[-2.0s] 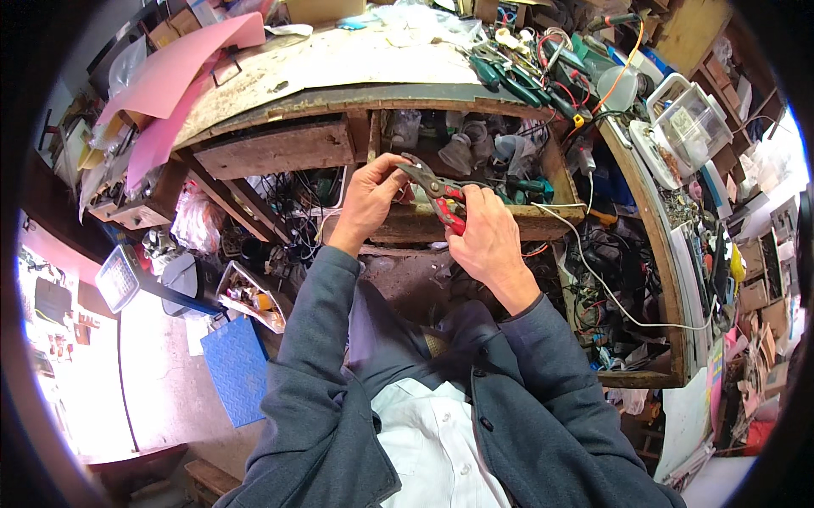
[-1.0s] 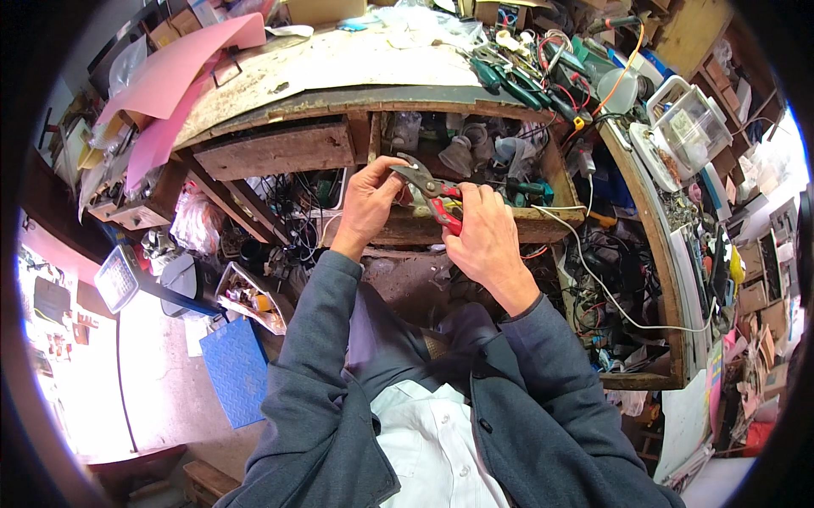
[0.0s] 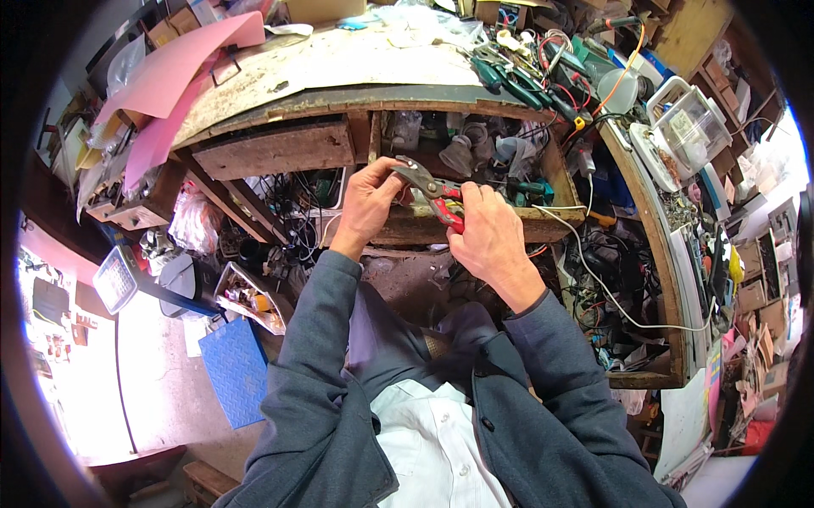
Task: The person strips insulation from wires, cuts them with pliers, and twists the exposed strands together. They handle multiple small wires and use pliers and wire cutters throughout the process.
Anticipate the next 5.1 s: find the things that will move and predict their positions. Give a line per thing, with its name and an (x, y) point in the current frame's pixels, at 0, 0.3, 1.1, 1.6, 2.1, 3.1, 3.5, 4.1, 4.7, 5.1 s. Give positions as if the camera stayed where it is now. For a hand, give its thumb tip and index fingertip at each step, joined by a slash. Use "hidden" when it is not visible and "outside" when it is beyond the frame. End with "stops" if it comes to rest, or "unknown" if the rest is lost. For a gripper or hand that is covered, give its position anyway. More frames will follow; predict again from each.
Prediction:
red-handled snips: (435, 190) (438, 190) (443, 194) (443, 193) (444, 191) (437, 177) (436, 177) (432, 160) (450, 139) (447, 141)
short thin red wire: (403, 197) (404, 196) (406, 196) (407, 196) (406, 193) (405, 182) (405, 182) (402, 161) (426, 129) (426, 132)
left hand: (404, 170)/(411, 170) (405, 171)/(411, 173) (406, 174)/(412, 178) (406, 173)/(412, 176) (404, 173)/(412, 172) (400, 164)/(408, 166) (399, 164)/(409, 167) (413, 176)/(391, 149) (484, 137)/(482, 149) (474, 137)/(476, 154)
right hand: (458, 227)/(468, 196) (464, 223)/(472, 196) (469, 224)/(476, 203) (470, 222)/(475, 204) (477, 215)/(478, 192) (468, 196)/(471, 184) (469, 195)/(472, 183) (457, 179)/(460, 168) (454, 160)/(459, 161) (457, 170)/(464, 166)

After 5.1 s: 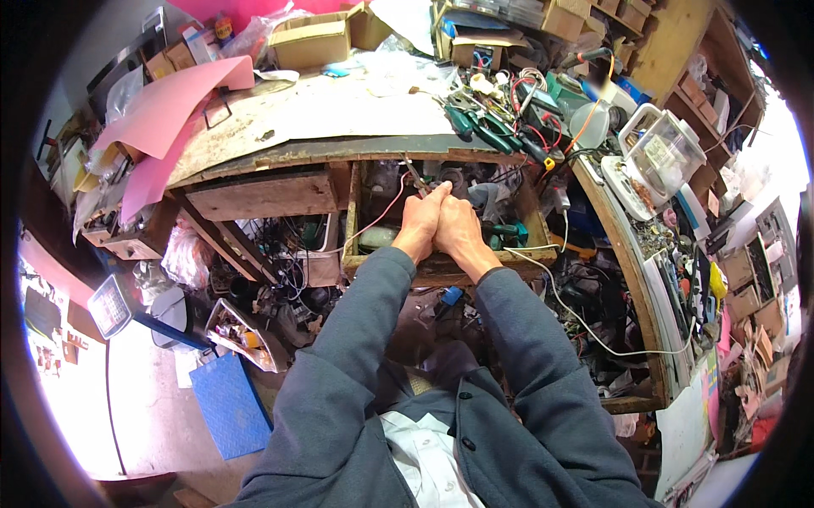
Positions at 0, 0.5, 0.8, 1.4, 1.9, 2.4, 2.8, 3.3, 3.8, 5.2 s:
red-handled snips: (424, 188) (423, 187) (424, 187) (425, 188) (462, 174) (459, 175) (455, 177) (457, 180) (409, 260) (411, 269)
short thin red wire: (403, 180) (404, 181) (405, 181) (402, 189) (404, 211) (404, 211) (398, 208) (390, 205) hidden hidden
small wire with white connector: (416, 90) (416, 90) (416, 90) (416, 90) (416, 90) (416, 90) (416, 90) (416, 90) (416, 90) (451, 193)
left hand: (448, 184)/(451, 200) (447, 186)/(449, 200) (447, 187)/(448, 200) (451, 189)/(450, 198) (384, 189)/(383, 183) (384, 219)/(382, 213) (376, 227)/(376, 224) (376, 230)/(375, 221) (365, 94)/(369, 90) (450, 190)/(449, 187)
right hand: (433, 216)/(441, 212) (435, 214)/(442, 212) (435, 213)/(442, 213) (425, 206)/(436, 204) (441, 194)/(451, 193) (441, 196)/(451, 196) (439, 198)/(451, 198) (442, 199)/(454, 196) (436, 260)/(437, 236) (442, 268)/(437, 239)

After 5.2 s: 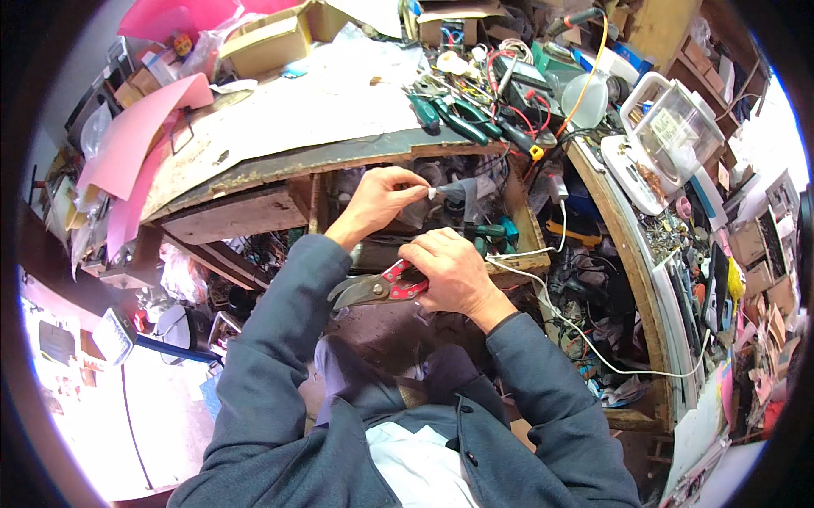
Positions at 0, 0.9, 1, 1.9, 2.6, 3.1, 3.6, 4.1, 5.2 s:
red-handled snips: (382, 290) (407, 234) (409, 229) (397, 220) (389, 218) stops
small wire with white connector: (430, 192) (360, 214) (360, 215) (349, 200) (343, 195) (348, 196) stops
left hand: (424, 192)/(424, 188) (343, 224)/(352, 220) (342, 222)/(351, 219) (331, 211)/(342, 214) (323, 208)/(330, 206) (334, 210)/(339, 207) (339, 215)/(341, 211) (327, 213)/(338, 214) (334, 213)/(338, 206)
right hand: (418, 284)/(407, 254) (415, 249)/(425, 224) (414, 247)/(427, 220) (399, 242)/(412, 211) (398, 237)/(412, 208) (397, 235)/(411, 206) (400, 235)/(411, 212) (407, 234)/(418, 221) (407, 236)/(416, 213)

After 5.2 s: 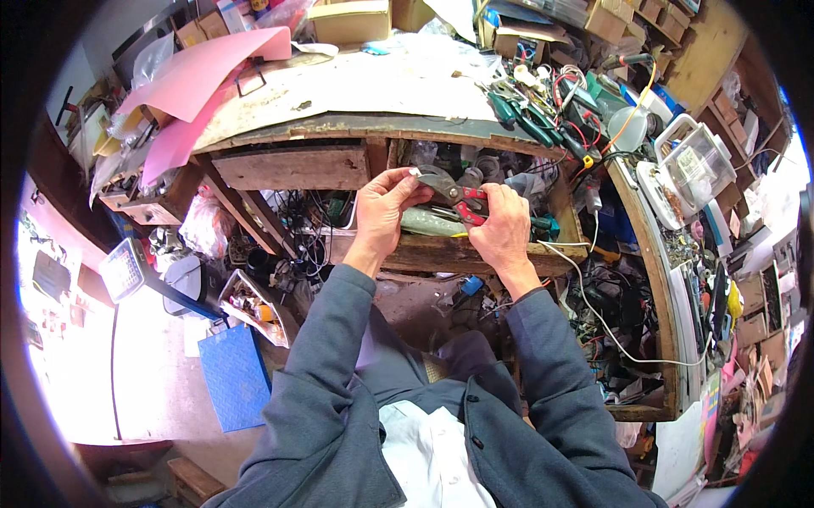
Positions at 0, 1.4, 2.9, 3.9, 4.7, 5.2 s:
red-handled snips: (455, 194) (453, 199) (454, 207) (456, 209) stops
small wire with white connector: (415, 173) (416, 178) (417, 179) (426, 183) stops
left hand: (413, 177)/(415, 172) (425, 190)/(425, 179) (419, 189)/(417, 183) (426, 197)/(422, 187) (429, 199)/(426, 193) (429, 193)/(430, 186)
right hand: (471, 212)/(484, 192) (475, 217)/(481, 204) (465, 227)/(480, 213) (471, 231)/(485, 217) (481, 234)/(493, 222) (477, 230)/(491, 222)

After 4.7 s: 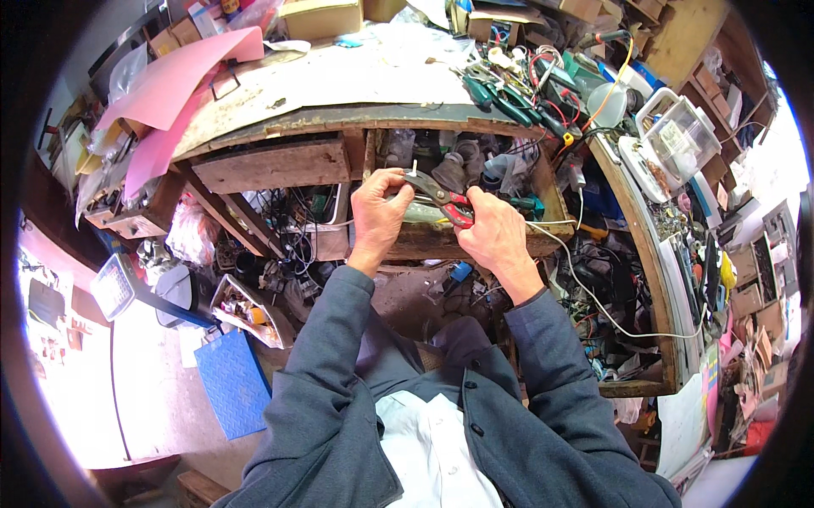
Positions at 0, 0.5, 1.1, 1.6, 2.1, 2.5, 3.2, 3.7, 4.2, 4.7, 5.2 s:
red-handled snips: (443, 198) (440, 198) (444, 200) (442, 200) (444, 199) (442, 196) (439, 192) (464, 183) (451, 147) (435, 162) (466, 140)
small wire with white connector: (412, 173) (408, 172) (416, 178) (415, 177) (416, 176) (413, 173) (409, 169) (415, 173) (423, 177) (425, 184) (427, 173)
left hand: (409, 186)/(405, 180) (408, 180)/(409, 174) (417, 187)/(419, 179) (414, 185)/(417, 178) (413, 183)/(415, 177) (412, 181)/(414, 174) (410, 181)/(413, 175) (412, 178)/(415, 176) (418, 183)/(425, 175) (426, 188)/(431, 178) (415, 181)/(422, 183)
right hand: (464, 218)/(475, 205) (460, 214)/(473, 205) (466, 218)/(474, 203) (466, 218)/(473, 204) (468, 217)/(475, 204) (466, 213)/(473, 202) (465, 206)/(473, 194) (473, 204)/(479, 180) (427, 184)/(437, 173) (435, 184)/(443, 169) (443, 169)/(450, 158)

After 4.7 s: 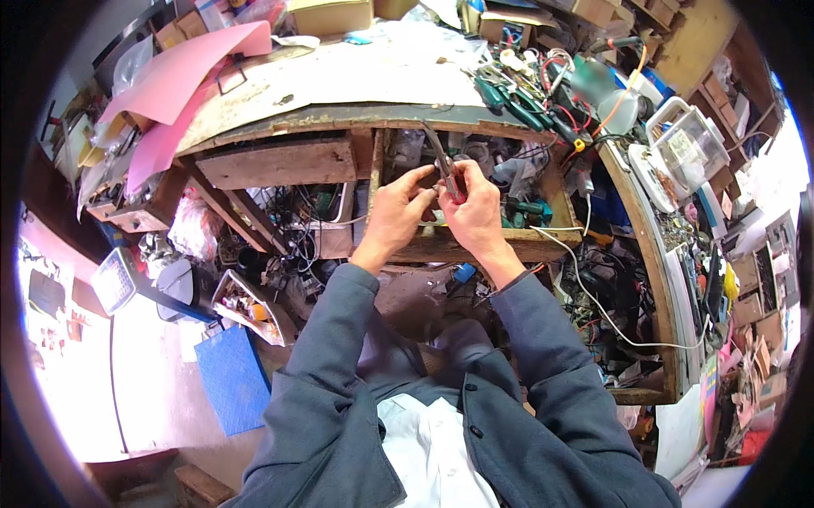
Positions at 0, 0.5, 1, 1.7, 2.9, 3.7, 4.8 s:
red-handled snips: (445, 165) (478, 144) (452, 173) (455, 198) (454, 199) (455, 198) (462, 201)
short thin red wire: hidden hidden hidden (442, 109) (442, 109) (440, 112) (447, 169)
small wire with white connector: (434, 187) (436, 176) (428, 176) (421, 132) (447, 57) stops
left hand: (435, 190)/(440, 181) (424, 183)/(430, 185) (419, 184)/(422, 183) (407, 144)/(411, 137) (438, 67)/(441, 61) (419, 113)/(422, 110) (422, 184)/(424, 175)
right hand: (444, 187)/(453, 172) (453, 172)/(461, 161) (462, 186)/(468, 169) (485, 211)/(483, 192) (483, 213)/(485, 195) (483, 212)/(486, 195) (470, 209)/(479, 184)

